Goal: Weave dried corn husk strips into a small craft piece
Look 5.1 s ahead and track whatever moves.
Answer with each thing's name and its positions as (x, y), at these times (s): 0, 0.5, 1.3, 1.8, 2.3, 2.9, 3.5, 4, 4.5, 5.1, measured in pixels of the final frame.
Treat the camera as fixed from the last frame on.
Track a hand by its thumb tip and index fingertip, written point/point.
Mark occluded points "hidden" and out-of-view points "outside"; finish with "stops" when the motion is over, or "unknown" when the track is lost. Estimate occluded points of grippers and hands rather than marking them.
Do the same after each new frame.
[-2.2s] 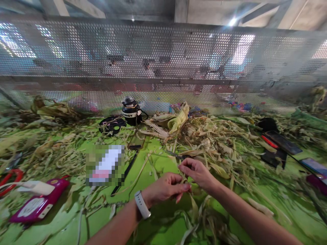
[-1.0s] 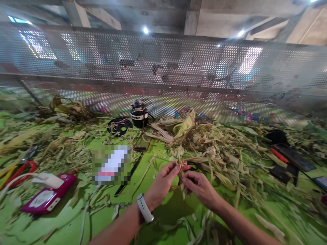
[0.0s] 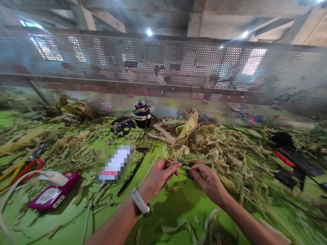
woven corn husk strip piece: (176, 164) (187, 178) (190, 179) (187, 171) (183, 170) (181, 166) (178, 169) (184, 171) (191, 183) (193, 191)
left hand: (181, 165)/(179, 167) (198, 189)/(194, 192) (190, 176)/(189, 185) (186, 170)/(188, 174) (185, 169)/(187, 168) (184, 168)/(183, 169) (183, 168)/(181, 170) (188, 176)/(185, 181) (197, 192)/(193, 201) (200, 203)/(199, 212)
right hand: (191, 172)/(190, 177) (187, 178)/(184, 177) (191, 174)/(195, 185) (200, 165)/(200, 163) (182, 184)/(190, 195) (188, 180)/(189, 179) (184, 182)/(186, 193) (191, 178)/(187, 171) (187, 180)/(180, 176) (187, 179)/(183, 179)

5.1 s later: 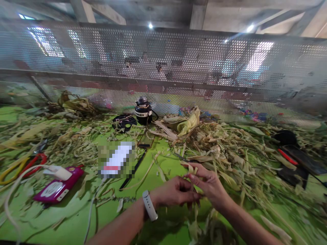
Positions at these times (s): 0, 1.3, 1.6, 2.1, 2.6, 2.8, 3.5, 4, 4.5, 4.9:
woven corn husk strip piece: (195, 187) (180, 158) (182, 162) (181, 164) (179, 165) (180, 165) (185, 169) (187, 169) (182, 164) (181, 164)
left hand: (201, 199)/(200, 208) (177, 157)/(179, 155) (178, 158)/(181, 155) (184, 164)/(186, 161) (180, 160)/(179, 157) (182, 162)/(180, 161) (184, 170)/(186, 170) (191, 175)/(187, 170) (183, 165)/(178, 161) (181, 163)/(180, 162)
right hand: (189, 176)/(184, 176) (208, 153)/(207, 159) (193, 168)/(194, 172) (185, 175)/(184, 179) (187, 175)/(186, 181) (185, 180)/(184, 180) (189, 170)/(194, 175) (192, 166)/(196, 172) (186, 172)/(193, 155) (188, 174)/(186, 176)

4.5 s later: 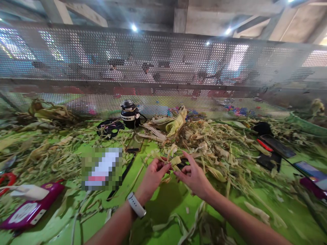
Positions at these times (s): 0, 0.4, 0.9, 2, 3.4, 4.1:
woven corn husk strip piece: (171, 163) (171, 163) (173, 166) (175, 166) (177, 166) (178, 168)
left hand: (172, 164)/(167, 161) (170, 163)/(169, 162) (177, 175)/(178, 176) (171, 173)/(176, 168) (175, 171)/(174, 167) (177, 171)/(176, 167)
right hand: (176, 171)/(182, 153) (177, 173)/(176, 175) (180, 169)/(178, 170) (178, 170)/(178, 172) (179, 167)/(176, 168) (180, 165)/(181, 171)

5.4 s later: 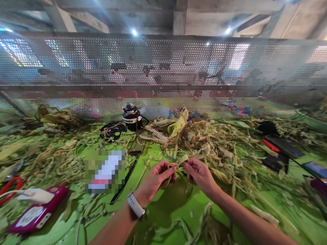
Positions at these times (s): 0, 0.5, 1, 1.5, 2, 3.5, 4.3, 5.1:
woven corn husk strip piece: (175, 167) (178, 172) (173, 171) (181, 171) (173, 167) (182, 181) (178, 171) (180, 174)
left hand: (176, 169)/(174, 170) (177, 171)/(174, 170) (174, 167)/(172, 165) (182, 179)/(180, 179) (174, 167)/(171, 167) (182, 181)/(179, 179) (180, 173)/(172, 169) (179, 175)/(173, 171)
right hand: (184, 163)/(187, 170) (183, 166)/(185, 172) (181, 184)/(174, 181) (184, 168)/(184, 173) (186, 166)/(183, 165) (184, 188)/(181, 187) (181, 175)/(180, 179) (182, 179)/(183, 183)

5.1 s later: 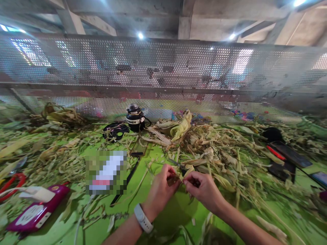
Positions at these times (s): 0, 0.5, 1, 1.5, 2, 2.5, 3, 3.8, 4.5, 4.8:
woven corn husk strip piece: (182, 179) (182, 177) (179, 176) (179, 175) (179, 174) (181, 176) (180, 176) (192, 199) (187, 187) (183, 186)
left hand: (182, 180)/(175, 176) (182, 183)/(179, 180) (177, 179)/(174, 175) (176, 176)/(171, 173) (178, 175)/(170, 173) (179, 181)/(177, 180) (175, 183)/(181, 176) (193, 203)/(193, 212) (189, 185)/(185, 193) (190, 186)/(186, 197)
right hand: (184, 184)/(185, 188) (183, 178)/(185, 174) (182, 180)/(184, 176) (182, 181)/(182, 182) (183, 178)/(182, 182) (183, 179)/(182, 180) (180, 182)/(183, 181) (185, 173)/(187, 177) (185, 175)/(187, 181) (186, 171)/(188, 177)

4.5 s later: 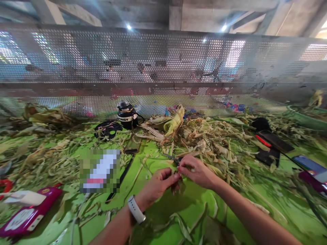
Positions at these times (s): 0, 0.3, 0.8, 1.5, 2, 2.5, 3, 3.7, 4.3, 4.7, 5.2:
woven corn husk strip piece: (180, 178) (176, 177) (172, 167) (171, 165) (165, 163) (171, 174) (177, 184) (180, 193) (179, 178) (174, 180) (173, 168)
left hand: (182, 176)/(178, 183) (182, 177)/(180, 187) (172, 164)/(173, 166) (172, 164)/(175, 159) (166, 160)/(165, 158) (180, 184)/(179, 181) (185, 195)/(184, 199) (187, 194)/(189, 210) (178, 172)/(180, 185) (178, 171)/(180, 182) (173, 165)/(174, 170)
right hand: (178, 167)/(181, 172) (179, 163)/(181, 168) (179, 166)/(178, 172) (175, 176)/(177, 179) (174, 176)/(179, 184) (178, 176)/(172, 167) (175, 178)/(167, 177) (175, 169)/(171, 169) (179, 170)/(184, 178) (182, 160)/(185, 163) (175, 170)/(177, 178)

